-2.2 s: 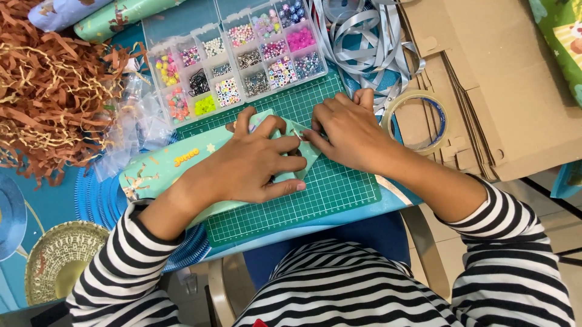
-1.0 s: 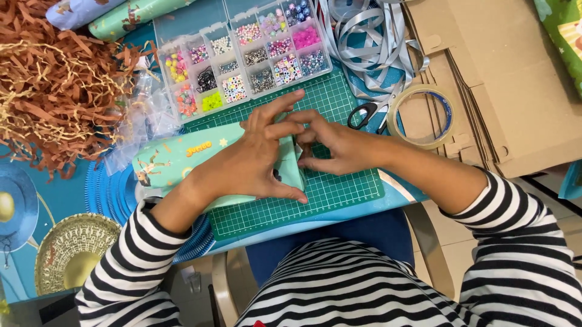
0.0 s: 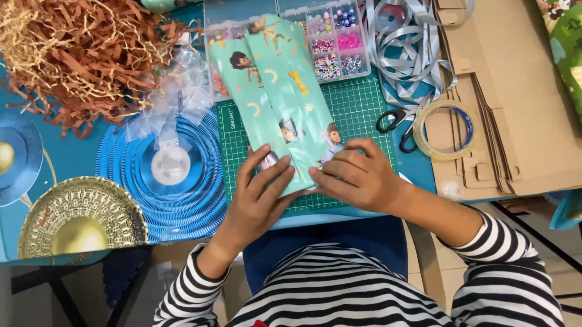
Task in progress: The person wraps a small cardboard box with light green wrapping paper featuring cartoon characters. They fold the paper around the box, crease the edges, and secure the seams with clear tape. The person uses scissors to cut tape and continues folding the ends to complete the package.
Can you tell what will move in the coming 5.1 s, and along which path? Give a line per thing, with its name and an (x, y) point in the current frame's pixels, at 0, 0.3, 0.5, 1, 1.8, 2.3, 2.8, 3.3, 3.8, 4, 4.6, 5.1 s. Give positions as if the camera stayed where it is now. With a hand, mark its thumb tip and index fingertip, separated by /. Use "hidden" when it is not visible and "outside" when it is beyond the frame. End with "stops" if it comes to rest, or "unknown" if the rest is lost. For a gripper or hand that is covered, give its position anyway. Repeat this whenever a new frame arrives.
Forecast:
box wrapped in light green cartoon paper: (282, 114) (278, 108) (277, 109) (277, 113) (275, 112) (277, 110) (278, 108) (277, 109) (277, 108) (275, 108) (243, 131) (248, 128)
left hand: (305, 189)/(296, 169) (289, 181)/(286, 167) (287, 182)/(284, 169) (292, 197)/(284, 196) (295, 199)/(280, 195) (295, 189)/(288, 190) (301, 191)/(294, 186) (294, 178)/(288, 185) (293, 172)/(286, 183) (291, 172)/(280, 184) (299, 181)/(301, 172) (301, 169)/(293, 160)
right hand: (310, 181)/(312, 175) (314, 188)/(318, 184) (312, 188)/(310, 185) (309, 186)/(301, 187) (306, 183)/(295, 187) (309, 182)/(298, 184) (309, 181)/(311, 178) (314, 174)/(316, 177) (318, 170)/(313, 159) (319, 168)/(315, 162) (315, 155)/(308, 158) (313, 208)/(309, 200)

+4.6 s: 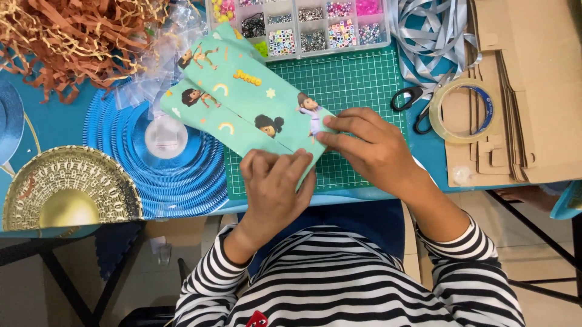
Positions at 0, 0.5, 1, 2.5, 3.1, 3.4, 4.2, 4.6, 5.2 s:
left hand: (307, 162)/(312, 153) (311, 150)/(304, 140) (312, 150)/(306, 141) (311, 151)/(311, 144) (314, 154)/(309, 141) (311, 149)/(313, 143) (312, 150)/(311, 144) (312, 148)/(312, 144) (322, 169)/(308, 144)
right hand: (327, 135)/(320, 138) (322, 191)/(317, 183) (320, 200)/(320, 199) (321, 140)/(326, 143) (327, 125)/(333, 117) (329, 128)/(332, 113) (332, 126)/(321, 109) (330, 123)/(320, 105) (340, 138)/(335, 120)

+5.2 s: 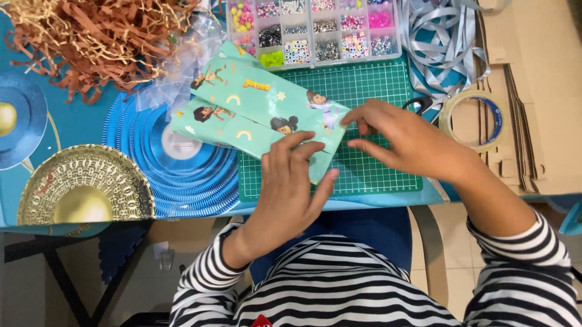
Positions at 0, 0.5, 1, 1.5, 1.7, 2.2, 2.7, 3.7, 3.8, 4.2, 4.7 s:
box wrapped in light green cartoon paper: (261, 111) (267, 123) (295, 165) (289, 154) (301, 136) (316, 120) (323, 121) (310, 125) (309, 126) (307, 127) (304, 131)
left hand: (335, 173)/(323, 148) (281, 134)/(290, 82) (259, 198)/(265, 157) (250, 198)/(243, 141) (269, 181)/(268, 135) (285, 181)/(274, 104) (293, 174)/(295, 109) (339, 160)/(347, 114) (341, 159)/(342, 118) (343, 158)/(348, 119) (340, 162)/(331, 138)
right hand: (352, 145)/(348, 128) (313, 192)/(318, 149) (343, 83)/(298, 89) (342, 137)/(329, 117) (329, 195)/(332, 171) (377, 165)/(378, 147) (385, 168)/(395, 134) (343, 160)/(344, 126) (343, 160)/(343, 127) (367, 123)/(360, 102) (353, 108)/(353, 105)

